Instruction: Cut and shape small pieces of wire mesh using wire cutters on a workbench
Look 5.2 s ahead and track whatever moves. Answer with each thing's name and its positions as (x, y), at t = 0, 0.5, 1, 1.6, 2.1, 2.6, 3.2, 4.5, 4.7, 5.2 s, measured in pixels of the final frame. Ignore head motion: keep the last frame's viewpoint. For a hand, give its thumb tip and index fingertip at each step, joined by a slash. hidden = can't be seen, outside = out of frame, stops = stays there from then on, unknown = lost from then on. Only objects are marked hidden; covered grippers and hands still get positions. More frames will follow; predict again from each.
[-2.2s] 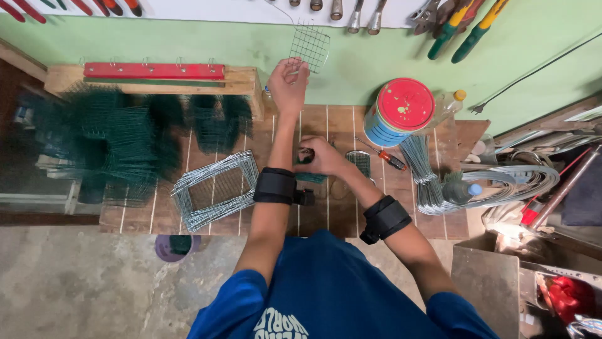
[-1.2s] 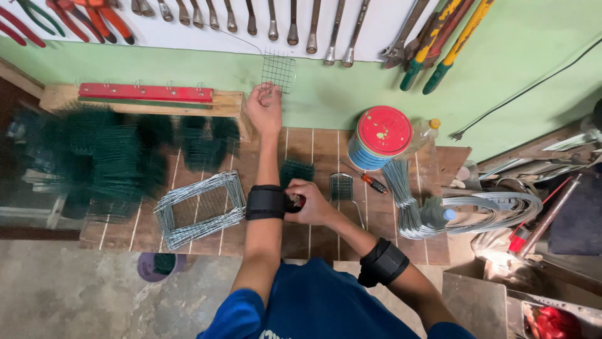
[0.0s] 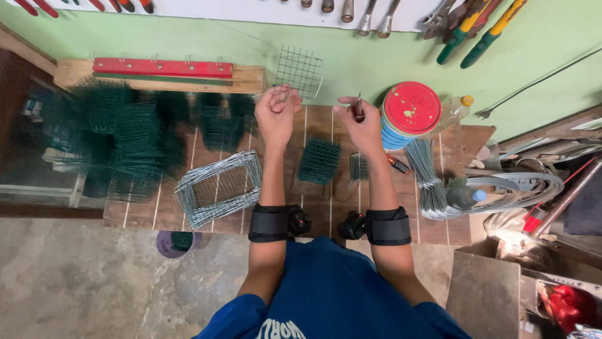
small wire mesh panel on a bent wire frame: (299, 72) (290, 87) (308, 106) (302, 124) (304, 92) (290, 100) (287, 101) (299, 99) (302, 101) (278, 95)
red-handled wire cutters: (358, 109) (327, 134) (346, 120) (342, 118) (343, 126) (340, 129) (336, 131) (341, 134) (342, 131) (314, 134)
left hand: (293, 92)/(289, 88) (283, 107)/(280, 103) (294, 123)/(295, 111) (284, 113)/(286, 103) (305, 122)/(270, 89) (303, 116)/(301, 104) (303, 120)/(294, 100) (317, 120)/(312, 102) (317, 120)/(314, 106) (297, 112)/(287, 96)
right hand: (334, 112)/(338, 106) (306, 135)/(310, 125) (329, 110)/(330, 101) (324, 113)/(327, 122) (342, 107)/(339, 120) (322, 119)/(322, 125) (319, 121)/(319, 127) (327, 118)/(323, 120) (329, 117)/(324, 121) (316, 130)/(308, 125)

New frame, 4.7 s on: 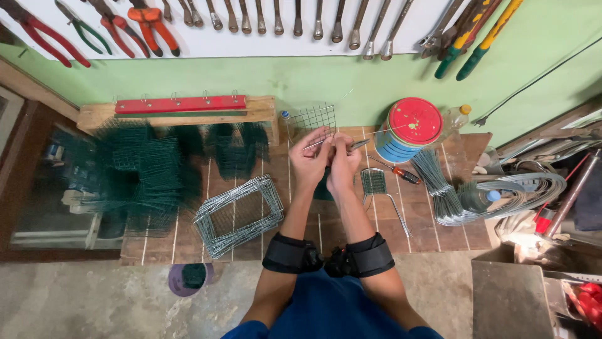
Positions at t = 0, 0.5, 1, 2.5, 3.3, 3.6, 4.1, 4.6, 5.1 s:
small wire mesh panel on a bent wire frame: (313, 123) (291, 119) (299, 120) (299, 114) (304, 119) stops
red-handled wire cutters: (353, 147) (327, 152) (329, 145) (332, 136) (336, 137) (335, 139) (336, 144) (337, 142) (340, 140)
left hand: (329, 139)/(324, 127) (310, 133)/(299, 120) (317, 135)/(305, 119) (317, 133)/(305, 113) (318, 137)/(311, 118) (322, 137)/(310, 118) stops
right hand: (339, 135)/(335, 139) (329, 147)/(320, 144) (327, 140)/(326, 151) (327, 137)/(325, 127) (327, 137)/(330, 127) (329, 137)/(328, 134) (331, 139)/(330, 143) (332, 141)/(328, 143) (333, 139)/(334, 133)

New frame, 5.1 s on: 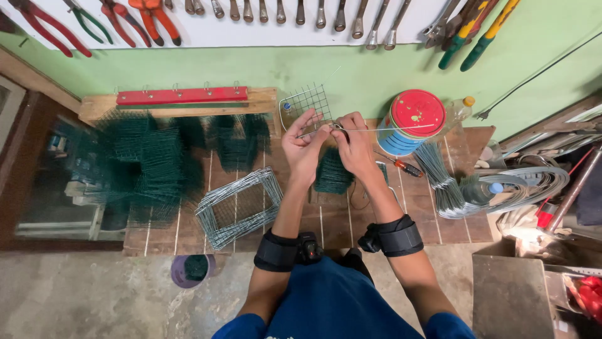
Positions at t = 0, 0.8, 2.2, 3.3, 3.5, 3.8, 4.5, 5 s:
small wire mesh panel on a bent wire frame: (307, 108) (300, 109) (297, 101) (277, 69) (277, 69) (265, 66) (268, 63) (263, 64)
red-handled wire cutters: (341, 131) (326, 134) (345, 134) (304, 193) (307, 192) (306, 195) (313, 201) (309, 202)
left hand: (324, 129)/(312, 109) (317, 124)/(311, 111) (311, 122)/(297, 101) (292, 82)/(280, 61) (293, 81)/(279, 62) (279, 77)/(264, 59) (285, 74)/(269, 56) (280, 76)/(264, 58)
right hand: (335, 130)/(335, 124) (324, 129)/(319, 134) (333, 130)/(332, 132) (302, 224)/(287, 194) (303, 222)/(291, 192) (295, 214)/(299, 194) (304, 210)/(304, 191) (303, 210)/(300, 192)

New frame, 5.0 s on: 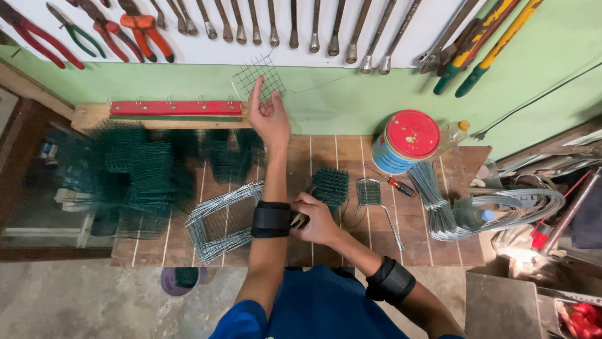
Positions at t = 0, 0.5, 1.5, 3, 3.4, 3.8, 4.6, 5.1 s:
small wire mesh panel on a bent wire frame: (259, 82) (261, 87) (255, 90) (299, 132) (303, 134) (305, 138) (302, 138) (295, 132)
red-handled wire cutters: (299, 220) (293, 219) (300, 218) (344, 161) (350, 164) (351, 166) (345, 168) (340, 165)
left hand: (275, 94)/(259, 76) (278, 97)/(263, 80) (272, 103)/(256, 87) (311, 154)/(303, 130) (310, 158)/(302, 130) (314, 167)/(308, 137) (313, 166)/(303, 136) (303, 157)/(301, 136)
right hand: (293, 229)/(291, 210) (287, 229)/(286, 216) (291, 234)/(288, 212) (333, 151)/(327, 149) (338, 155)/(333, 156) (336, 156)/(335, 157) (334, 157)/(333, 158) (328, 161)/(326, 159)

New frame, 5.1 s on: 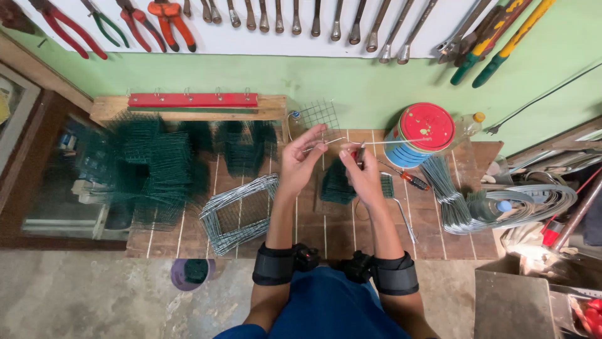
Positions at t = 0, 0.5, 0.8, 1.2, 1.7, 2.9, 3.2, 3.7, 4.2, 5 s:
small wire mesh panel on a bent wire frame: (316, 122) (311, 123) (313, 128) (313, 129) (316, 127) (315, 135) (316, 125) (320, 128) (324, 133) (323, 135)
red-handled wire cutters: (360, 155) (331, 158) (330, 157) (332, 159) (334, 159) (331, 157) (342, 153) (342, 151) (336, 155) (349, 147)
left hand: (324, 147)/(322, 126) (319, 146)/(317, 128) (321, 147)/(320, 132) (321, 149)/(318, 135) (323, 150)/(321, 134) (320, 148)/(323, 139) (322, 149)/(321, 131) (326, 152)/(327, 134) (324, 145)/(325, 133) (320, 157)/(324, 139)
right hand: (348, 151)/(345, 150) (327, 157)/(328, 159) (327, 155)/(327, 156) (329, 157)/(331, 160) (330, 156)/(332, 161) (329, 154)/(327, 164) (333, 155)/(337, 147) (333, 155)/(335, 150) (331, 154)/(331, 161) (333, 164)/(339, 154)

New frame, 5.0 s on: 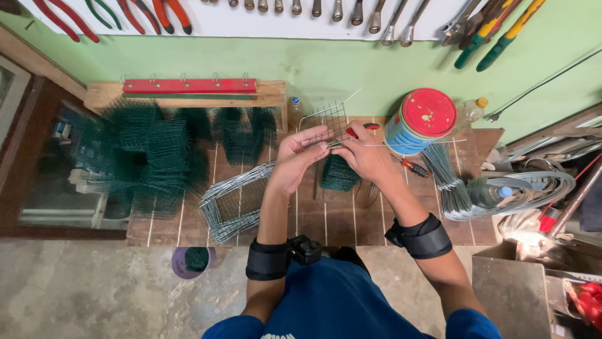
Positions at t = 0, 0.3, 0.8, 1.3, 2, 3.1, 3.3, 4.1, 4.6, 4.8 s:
small wire mesh panel on a bent wire frame: (325, 124) (326, 123) (323, 116) (346, 118) (366, 122) (378, 121) (373, 123) (348, 118) (345, 120) (342, 119)
red-handled wire cutters: (352, 136) (352, 139) (356, 147) (377, 130) (395, 138) (406, 140) (403, 141) (377, 148) (354, 153) (352, 151)
left hand: (322, 146)/(326, 128) (328, 146)/(330, 127) (330, 142)/(322, 118) (348, 149)/(333, 119) (353, 139)/(343, 129) (370, 150)/(358, 143) (365, 145)/(350, 146) (347, 143)/(345, 126) (342, 144)/(340, 127) (340, 143)/(338, 126)
right hand: (335, 154)/(342, 143) (335, 152)/(344, 142) (338, 151)/(353, 142) (364, 128)/(362, 135) (381, 138)/(379, 137) (395, 134)/(396, 144) (391, 136)/(394, 145) (378, 146)/(372, 150) (356, 153)/(349, 163) (355, 152)/(349, 162)

